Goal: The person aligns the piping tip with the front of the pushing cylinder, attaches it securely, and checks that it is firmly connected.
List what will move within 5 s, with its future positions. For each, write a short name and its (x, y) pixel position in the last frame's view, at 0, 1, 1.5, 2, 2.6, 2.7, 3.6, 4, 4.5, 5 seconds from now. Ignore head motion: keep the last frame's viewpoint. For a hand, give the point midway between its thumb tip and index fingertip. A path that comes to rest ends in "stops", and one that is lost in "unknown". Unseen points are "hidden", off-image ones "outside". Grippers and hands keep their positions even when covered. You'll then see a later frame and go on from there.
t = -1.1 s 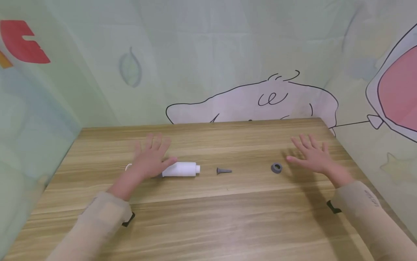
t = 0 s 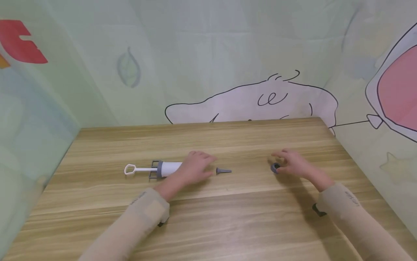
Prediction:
narrow gray piping tip: (223, 171) (223, 171) (224, 171) (224, 171) (226, 167) (227, 166) (233, 166) (236, 167) (234, 168) (241, 168)
gray coupler ring: (275, 167) (274, 166) (273, 165) (268, 162) (262, 161) (261, 161) (252, 163) (246, 165) (240, 168) (235, 169)
left hand: (208, 165) (213, 170) (213, 171) (211, 171) (215, 169) (215, 168) (221, 167) (225, 169) stops
right hand: (265, 162) (264, 166) (264, 163) (259, 162) (253, 161) (253, 161) (243, 163) (238, 166) (232, 168) (227, 169)

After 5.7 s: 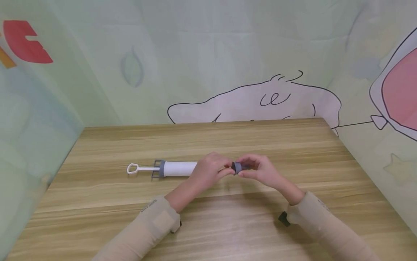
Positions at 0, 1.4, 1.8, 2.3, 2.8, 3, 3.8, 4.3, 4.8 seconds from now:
white piping cylinder with plunger: (174, 169) (174, 169) (174, 169) (174, 169) (174, 169) (174, 169) (175, 170) (176, 169) (187, 171)
left hand: (225, 170) (226, 173) (217, 170) (196, 166) (182, 166) (178, 168) (175, 169) (176, 169) (187, 171)

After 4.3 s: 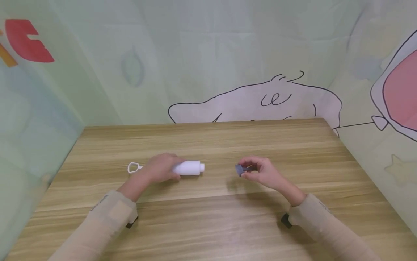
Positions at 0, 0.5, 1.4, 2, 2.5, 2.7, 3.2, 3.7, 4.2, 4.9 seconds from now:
white piping cylinder with plunger: (177, 168) (188, 171) (200, 173) stops
narrow gray piping tip: (247, 169) (245, 167) (239, 168) stops
gray coupler ring: (239, 170) (237, 168) (231, 170) stops
left hand: (177, 169) (187, 170) (200, 173) stops
right hand: (232, 169) (230, 168) (224, 169) (222, 169) (223, 169) (222, 170) (221, 173) (222, 170) stops

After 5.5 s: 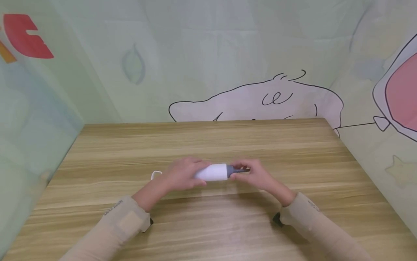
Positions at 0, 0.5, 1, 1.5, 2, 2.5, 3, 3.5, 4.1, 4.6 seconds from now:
white piping cylinder with plunger: (201, 173) (201, 174) (201, 174) (202, 174) (202, 174) (203, 175) (203, 175) (202, 170) (201, 164) (200, 163)
narrow gray piping tip: (240, 170) (240, 172) (241, 172) (241, 172) (241, 172) (242, 175) (242, 176) (239, 169) (233, 165) (233, 164)
left hand: (201, 173) (202, 174) (202, 175) (203, 174) (204, 174) (204, 175) (205, 175) (202, 170) (201, 165) (200, 163)
right hand: (222, 171) (223, 173) (222, 172) (222, 173) (224, 174) (225, 176) (225, 176) (222, 169) (218, 165) (217, 164)

